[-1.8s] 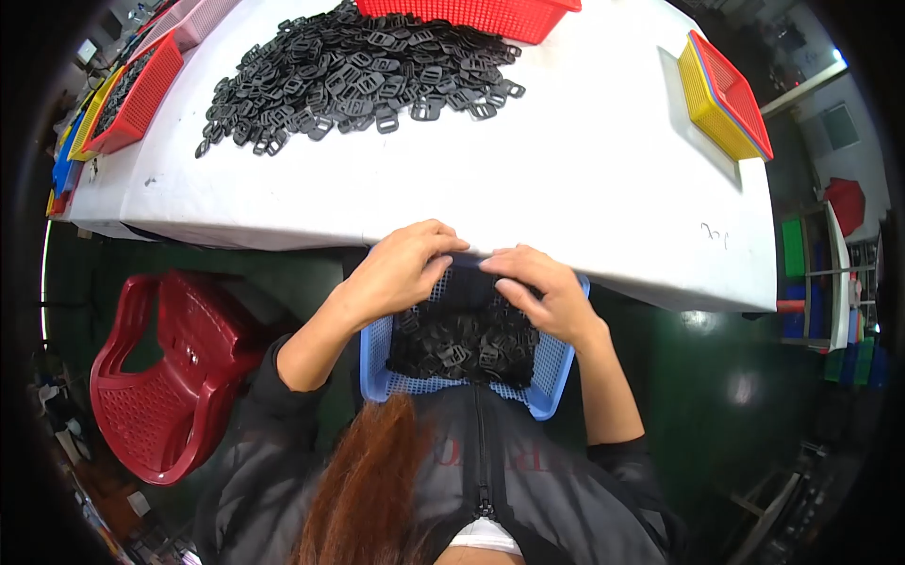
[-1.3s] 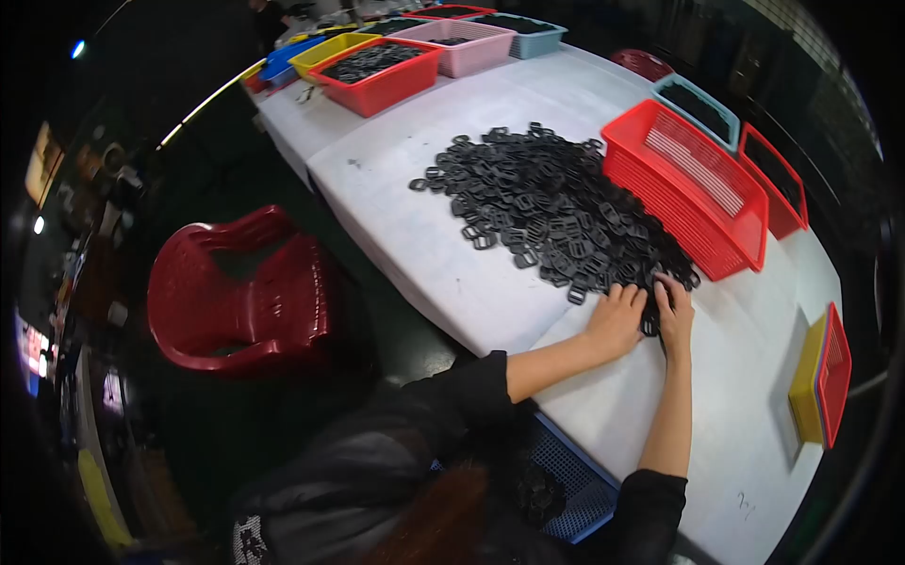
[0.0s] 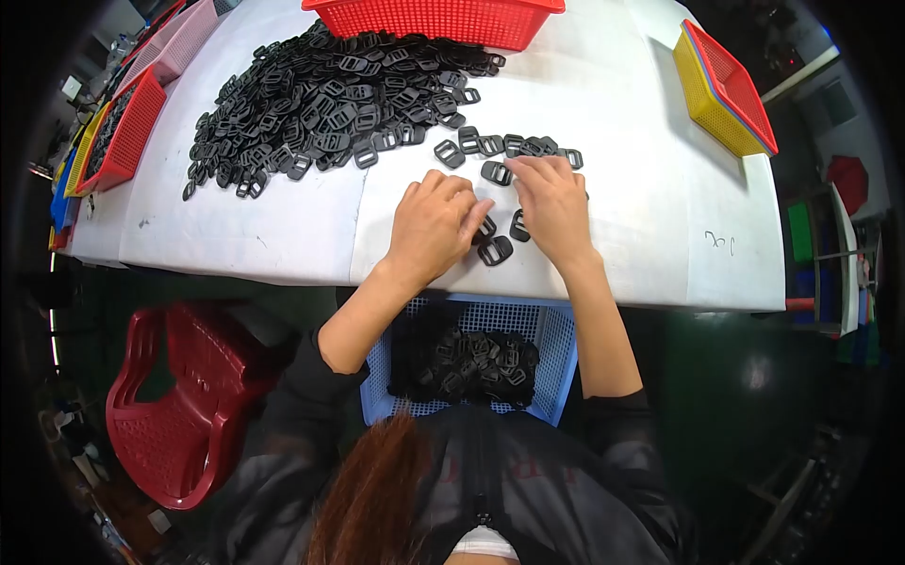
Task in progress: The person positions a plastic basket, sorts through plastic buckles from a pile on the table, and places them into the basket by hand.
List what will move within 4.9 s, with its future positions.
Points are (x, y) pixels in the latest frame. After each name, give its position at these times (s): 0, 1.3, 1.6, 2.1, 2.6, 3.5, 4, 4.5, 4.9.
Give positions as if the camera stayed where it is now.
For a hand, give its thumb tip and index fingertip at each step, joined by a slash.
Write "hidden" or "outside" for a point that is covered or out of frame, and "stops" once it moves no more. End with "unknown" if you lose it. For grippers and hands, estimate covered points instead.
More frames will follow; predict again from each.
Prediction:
black plastic buckle: (495, 251) (495, 251) (495, 251) (490, 277) hidden hidden hidden hidden hidden
black plastic buckle: (484, 229) (475, 229) (458, 229) (479, 252) hidden hidden hidden hidden hidden
black plastic buckle: (470, 138) (470, 138) (470, 138) (498, 203) (489, 239) hidden hidden hidden hidden
left hand: (477, 207)/(476, 188) (433, 238)/(471, 219) (424, 191)/(450, 174) (460, 249)/(483, 223) (465, 266)/(488, 245) (544, 190)/(550, 168) (513, 149)/(533, 132) (482, 206)/(512, 186) (471, 253)/(511, 232)
right hand: (518, 187)/(508, 175) (549, 243)/(521, 222) (526, 216)/(498, 189) (518, 245)/(499, 216) (516, 276)/(500, 266) (566, 209)/(570, 190) (585, 170)/(574, 159) (554, 147)/(550, 141) (569, 263)/(576, 233)

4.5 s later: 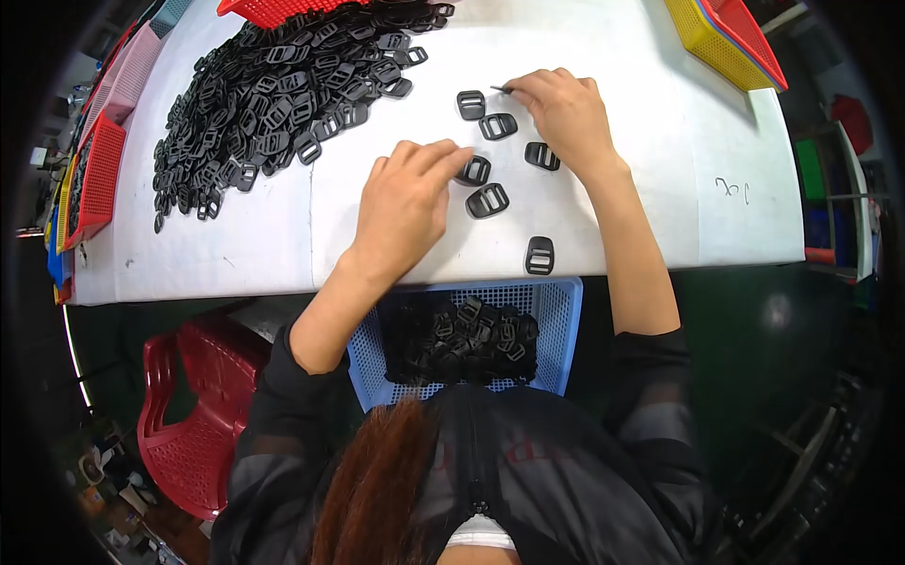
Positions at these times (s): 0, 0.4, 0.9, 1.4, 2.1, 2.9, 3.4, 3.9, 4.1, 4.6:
black plastic buckle: (542, 155) (542, 155) (503, 168) hidden hidden hidden hidden hidden hidden hidden
left hand: (437, 184)/(469, 155) (434, 239)/(475, 210) (386, 268)/(415, 242) (277, 200)/(254, 174) (398, 150)/(413, 98) (450, 154)/(438, 123) (421, 246)/(425, 217) (467, 205)/(473, 173) (490, 186)/(492, 162) (482, 132)/(496, 109)
right hand: (520, 98)/(515, 91) (550, 238)/(554, 201) (438, 145)/(435, 103) (438, 349)/(423, 334) (483, 152)/(481, 106) (476, 151)/(480, 135) (479, 161)/(484, 149) (511, 191)/(508, 164) (524, 192)/(523, 171) (541, 156)/(544, 147)

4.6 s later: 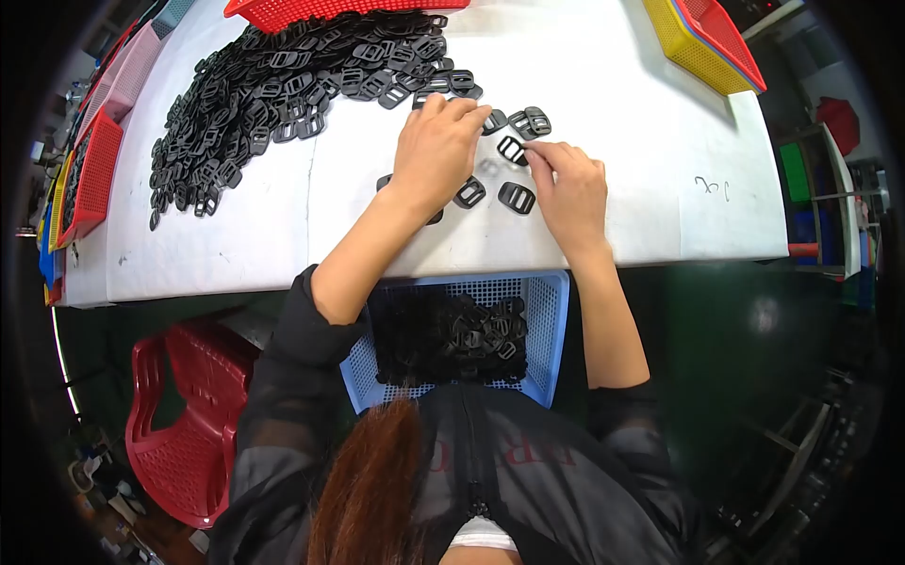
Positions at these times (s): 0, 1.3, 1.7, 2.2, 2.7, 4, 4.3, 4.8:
left hand: (473, 134)/(486, 112) (405, 254)/(433, 242) (368, 103)/(379, 69) (349, 195)/(381, 155) (447, 184)/(447, 168) (340, 149)/(342, 146) (394, 147)/(395, 128) (416, 132)/(417, 119)
right hand: (527, 156)/(530, 147) (464, 272)/(455, 251) (426, 60)/(427, 40) (484, 182)/(476, 151) (480, 191)/(479, 169) (421, 117)/(416, 107) (465, 99)/(461, 89) (488, 125)/(487, 112)

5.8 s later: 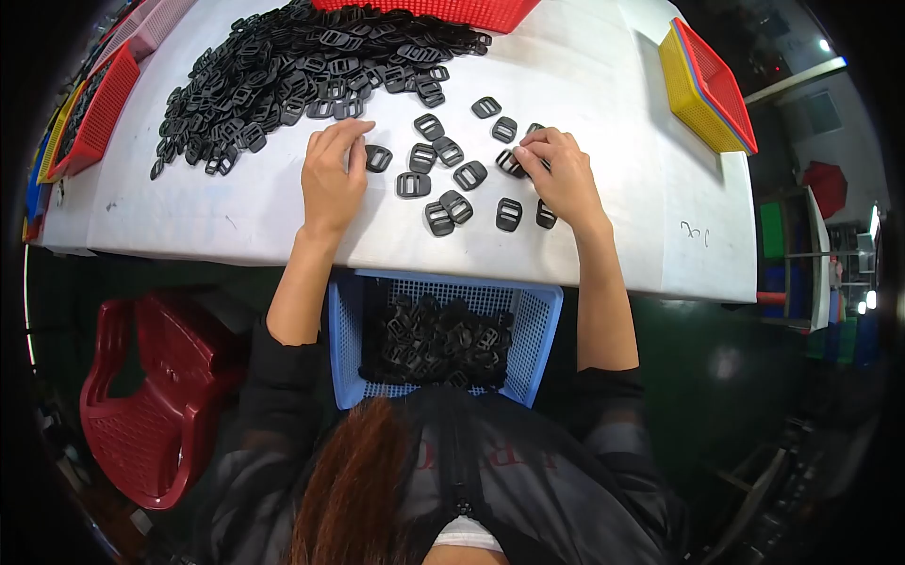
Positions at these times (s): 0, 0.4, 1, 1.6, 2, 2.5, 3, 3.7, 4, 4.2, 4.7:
black plastic buckle: (505, 129) (502, 129) (503, 127) (504, 129) (505, 131) (504, 133) (546, 166) (525, 260) (521, 290) (511, 273) (504, 294)
left hand: (359, 141)/(371, 124) (352, 142)/(365, 124) (353, 147)/(365, 127) (350, 147)/(362, 130) (352, 148)/(366, 129) (505, 135)/(483, 117) (546, 163)/(537, 157) (522, 260)/(512, 255) (512, 293)/(503, 287) (496, 280)/(489, 271) (501, 300)/(489, 294)
right hand: (522, 149)/(520, 145) (505, 134)/(505, 122) (502, 133)/(506, 122) (504, 136)/(509, 119) (545, 143)/(545, 130) (575, 140)/(569, 134) (599, 158)/(570, 153) (537, 239)/(524, 255) (523, 257)/(517, 287) (532, 241)/(508, 280) (502, 262)/(507, 297)

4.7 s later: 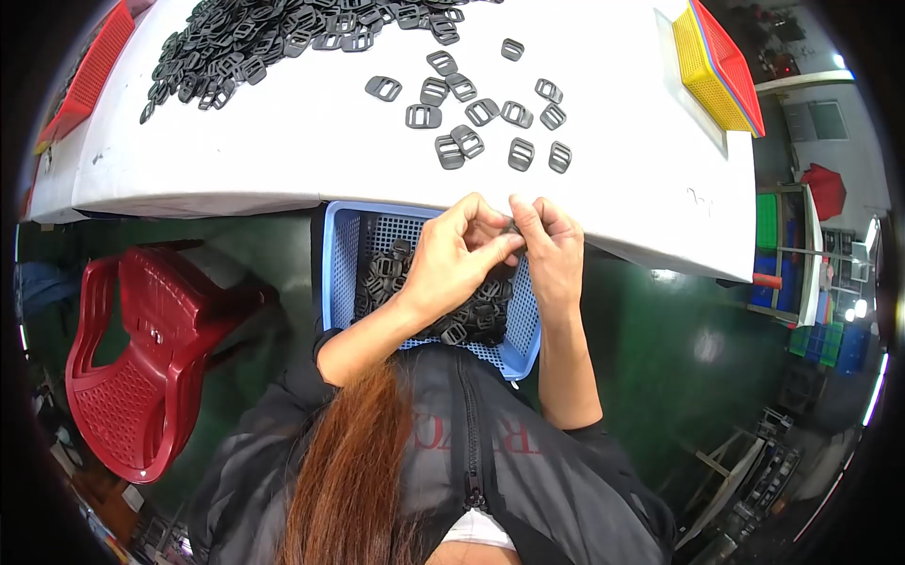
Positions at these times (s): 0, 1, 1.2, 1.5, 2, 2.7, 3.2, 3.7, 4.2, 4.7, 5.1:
black plastic buckle: (559, 157) (559, 157) (546, 172) hidden hidden hidden hidden hidden hidden hidden hidden
black plastic buckle: (513, 236) (567, 175) (562, 186) hidden hidden hidden hidden hidden hidden hidden hidden
black plastic buckle: (512, 49) (499, 53) (492, 93) hidden hidden hidden hidden hidden hidden hidden hidden
black plastic buckle: hidden hidden hidden hidden hidden hidden hidden (477, 150) (467, 174) stops
black plastic buckle: hidden hidden hidden hidden hidden hidden hidden (508, 138) (528, 155) stops
left hand: (515, 236)/(501, 230) (461, 83)/(444, 50) (469, 100)/(463, 72) (474, 140)/(472, 111) (189, 62)/(191, 52) (264, 43)/(257, 39) (470, 55)/(465, 42) (466, 162)/(475, 143) (644, 486)/(617, 462) (588, 556)/(579, 536) (575, 536)/(565, 527)
right hand: (517, 197)/(519, 235) (510, 71)/(504, 47) (509, 92)/(492, 76) (491, 131)/(483, 112) (516, 182)/(506, 169) (315, 124)/(309, 55) (492, 114)/(500, 73) (511, 152)/(516, 128) (530, 161)/(534, 144) (548, 166)/(552, 148) (564, 163)/(569, 144)

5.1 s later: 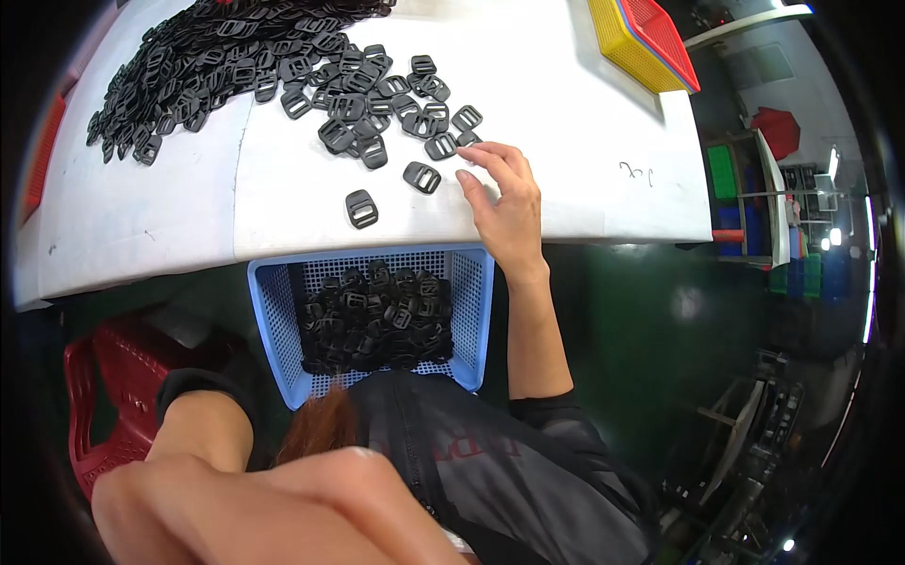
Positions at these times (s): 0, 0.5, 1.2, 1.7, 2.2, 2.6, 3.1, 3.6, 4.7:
black plastic buckle: (468, 141) (471, 145) (484, 167) (488, 169) (488, 169) hidden hidden hidden hidden
left hand: outside outside (439, 168)/(445, 150) (429, 141)/(428, 127) (330, 183)/(337, 168) (367, 195)/(372, 170) (322, 172)/(331, 148) (323, 163)/(323, 139) (341, 141)/(351, 117)
right hand: (460, 175)/(462, 154) (483, 166)/(486, 144) (487, 168)/(487, 154) (473, 144)/(470, 125) (487, 122)/(484, 111) (420, 147)/(421, 125) (376, 200)/(380, 178) (377, 166)/(378, 140) (394, 112)/(393, 98)

